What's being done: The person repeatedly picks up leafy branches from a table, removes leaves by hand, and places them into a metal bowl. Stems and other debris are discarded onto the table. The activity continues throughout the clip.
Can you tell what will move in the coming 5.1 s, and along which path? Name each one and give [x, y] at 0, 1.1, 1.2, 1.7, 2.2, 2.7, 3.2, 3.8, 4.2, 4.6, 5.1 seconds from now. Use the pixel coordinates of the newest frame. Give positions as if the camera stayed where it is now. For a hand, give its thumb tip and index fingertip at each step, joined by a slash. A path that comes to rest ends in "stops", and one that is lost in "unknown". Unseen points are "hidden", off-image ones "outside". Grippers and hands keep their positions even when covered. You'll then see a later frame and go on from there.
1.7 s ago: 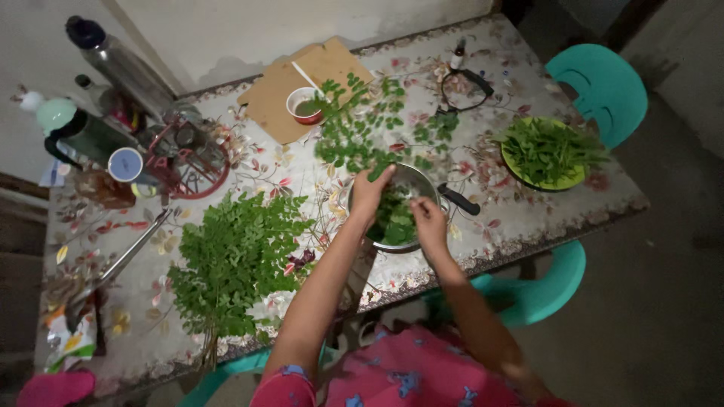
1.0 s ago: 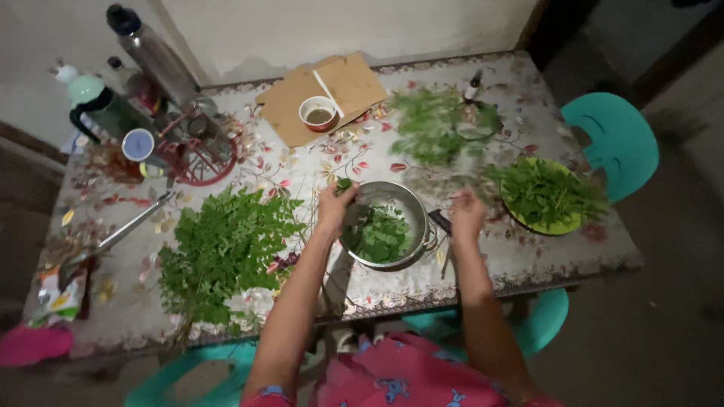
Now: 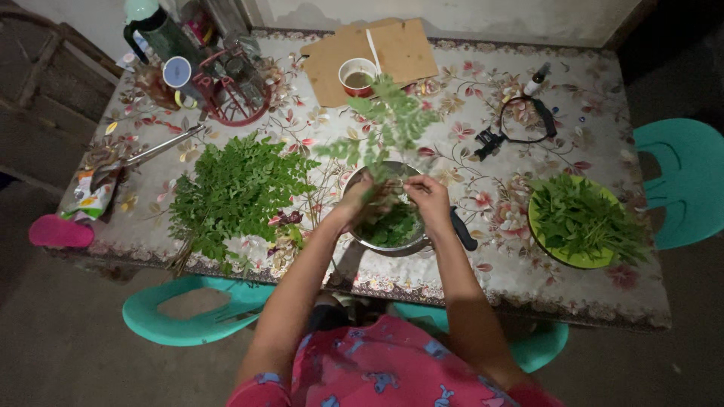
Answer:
leafy moringa branch: [387, 133] [444, 123] [411, 130] [403, 147] [463, 146] [384, 152] [450, 146] [412, 158] [411, 171] [417, 174] [417, 175]
left hand: [366, 174]/[387, 183] [388, 206]/[380, 182] [396, 191]/[385, 174] [404, 190]/[400, 182] [385, 199]/[379, 177] [411, 194]/[409, 184] [393, 198]/[390, 194] [417, 178]/[414, 176] [413, 191]/[412, 187] stops
right hand: [407, 188]/[409, 185] [443, 187]/[444, 180] [427, 192]/[428, 187] [413, 194]/[413, 190] [461, 183]/[459, 183] [416, 190]/[413, 196] [471, 190]/[467, 191] [429, 206]/[423, 207] [429, 191]/[429, 186] stops

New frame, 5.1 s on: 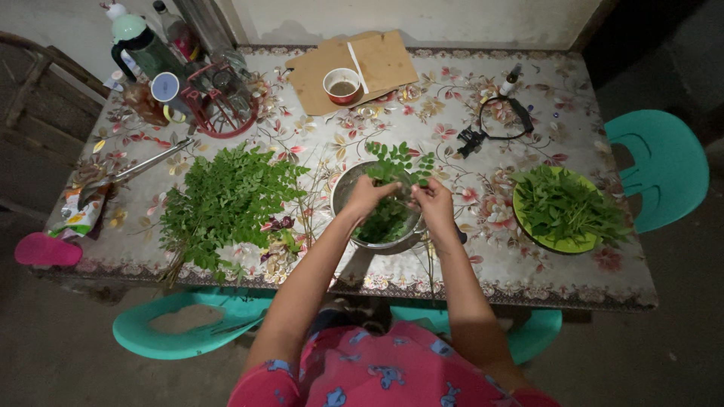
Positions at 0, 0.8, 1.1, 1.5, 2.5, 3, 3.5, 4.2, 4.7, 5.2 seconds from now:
leafy moringa branch: [402, 168] [422, 170] [437, 166] [412, 165] [388, 173] [393, 176] [381, 183] [385, 183] [429, 191] [387, 183]
left hand: [398, 187]/[398, 182] [376, 184]/[376, 183] [373, 189]/[371, 185] [365, 186]/[370, 181] [383, 194]/[382, 189] [384, 188]/[378, 174] [385, 188]/[384, 192] [387, 186]/[385, 187] [362, 175]/[364, 180] [385, 187]/[385, 187]
right hand: [414, 188]/[413, 183] [432, 191]/[430, 188] [430, 186]/[427, 180] [415, 192]/[415, 183] [405, 188]/[409, 184] [414, 191]/[416, 187] [405, 198]/[405, 194] [408, 197]/[407, 192] [433, 195]/[428, 190] [401, 194]/[401, 187]

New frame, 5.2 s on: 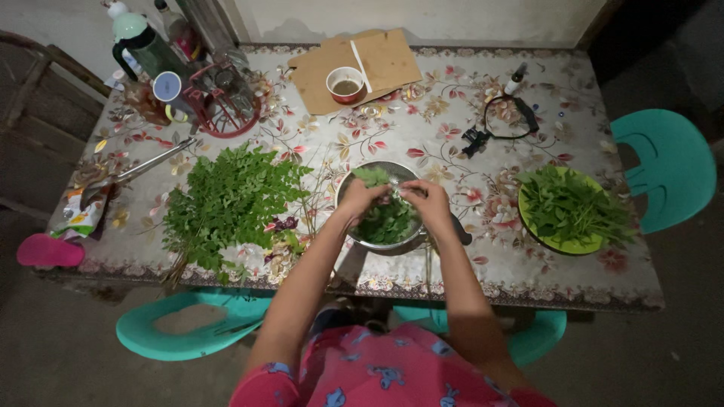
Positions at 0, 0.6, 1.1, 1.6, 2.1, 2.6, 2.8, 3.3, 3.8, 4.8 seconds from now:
leafy moringa branch: [390, 184] [391, 192] [428, 192] [395, 193] [398, 197] [425, 222] [424, 222] [388, 216] [305, 191] [185, 218]
left hand: [388, 188]/[388, 188] [382, 187]/[381, 187] [384, 182]/[381, 183] [388, 188]/[388, 187] [393, 189]/[393, 190] [370, 184]/[370, 182] [381, 198]/[381, 182] [374, 210]/[373, 198] [329, 222]/[328, 216] [165, 244]/[158, 244]
right hand: [404, 196]/[404, 189] [404, 199]/[406, 195] [424, 187]/[425, 186] [395, 190]/[395, 190] [401, 191]/[403, 190] [432, 185]/[432, 187] [429, 184]/[426, 185] [404, 168]/[400, 171] [337, 143]/[338, 149] [257, 226]/[258, 228]

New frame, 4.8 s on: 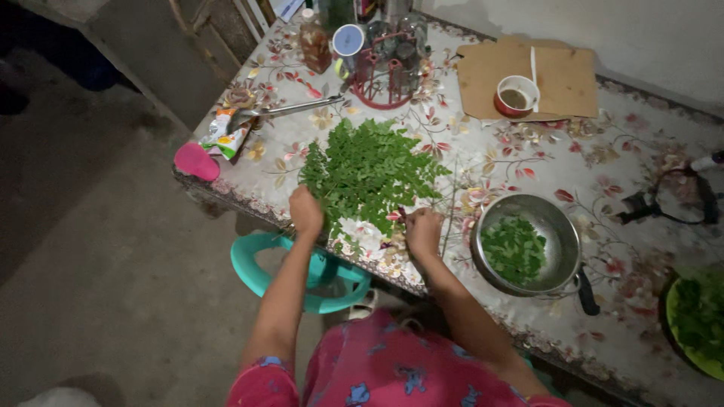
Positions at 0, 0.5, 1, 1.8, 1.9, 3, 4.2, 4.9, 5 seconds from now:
leafy moringa branch: hidden [354, 172] [387, 109] [583, 185] [588, 187] [588, 172] [653, 207] [607, 207] [603, 206]
left hand: [316, 199]/[310, 196] [310, 200]/[306, 201] [369, 181]/[366, 175] [561, 251]/[554, 250] [564, 252]/[560, 249] [586, 263]/[574, 229] [567, 258]/[569, 234] [580, 256]/[575, 252] [566, 240]/[555, 229]
right hand: [407, 219]/[406, 221] [384, 215]/[388, 218] [378, 205]/[377, 200] [553, 252]/[543, 250] [560, 255]/[550, 252] [586, 257]/[585, 251] [608, 283]/[610, 280] [587, 265]/[589, 265] [606, 271]/[608, 271]

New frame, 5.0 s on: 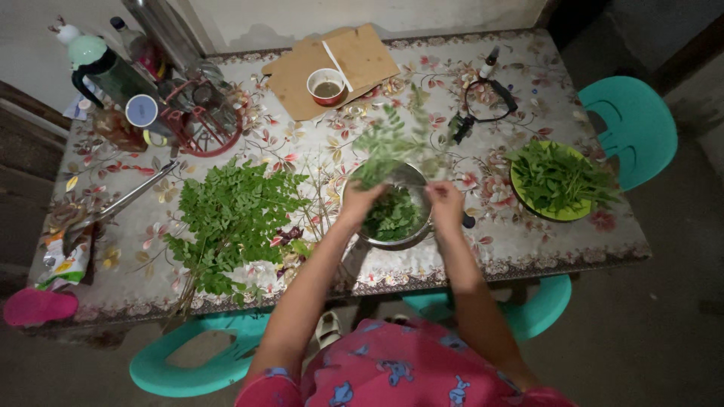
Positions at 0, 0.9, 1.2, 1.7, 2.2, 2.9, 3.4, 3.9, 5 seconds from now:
leafy moringa branch: [394, 141] [409, 138] [377, 147] [441, 135] [394, 142] [432, 154] [463, 156] [397, 164] [456, 148]
left hand: [384, 183]/[374, 179] [398, 190]/[389, 182] [397, 188]/[397, 192] [367, 176]/[368, 180] [397, 173]/[391, 168] [375, 175]/[373, 171] [379, 200]/[372, 186] [416, 197]/[401, 187] [377, 195]/[372, 176]
right hand: [427, 188]/[429, 187] [427, 185]/[420, 190] [407, 190]/[402, 194] [460, 188]/[452, 189] [412, 200]/[406, 202] [427, 185]/[426, 185] [456, 187]/[455, 186] [414, 198]/[413, 190] [452, 188]/[450, 190]

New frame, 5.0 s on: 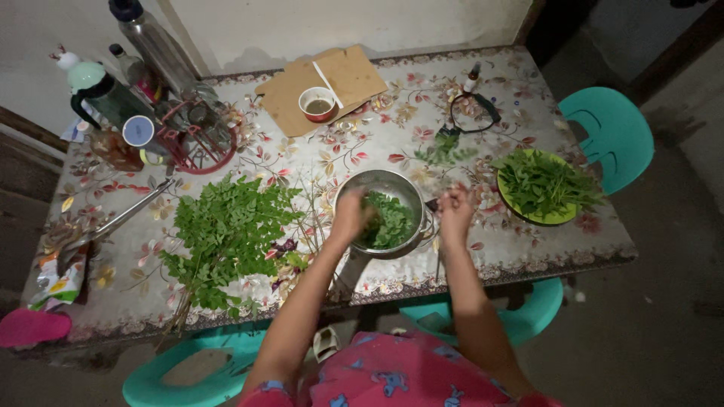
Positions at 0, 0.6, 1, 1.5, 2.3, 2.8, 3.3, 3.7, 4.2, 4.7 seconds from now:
leafy moringa branch: [446, 158] [391, 163] [380, 168] [359, 170] [335, 183] [369, 191] [384, 187] [422, 184] [395, 205] [389, 208]
left hand: [372, 206]/[366, 188] [384, 175]/[367, 159] [383, 184]/[374, 174] [359, 188]/[359, 179] [330, 200]/[319, 195] [377, 215]/[372, 211] [374, 206]/[373, 203] [381, 198]/[372, 188] [399, 216]/[401, 207] [392, 216]/[392, 210]
right hand: [445, 197]/[443, 198] [407, 203]/[407, 204] [397, 206]/[397, 206] [387, 206]/[388, 206] [367, 213]/[365, 215] [381, 208]/[380, 207] [397, 203]/[396, 204] [427, 199]/[428, 196] [404, 215]/[404, 210] [397, 217]/[397, 217]

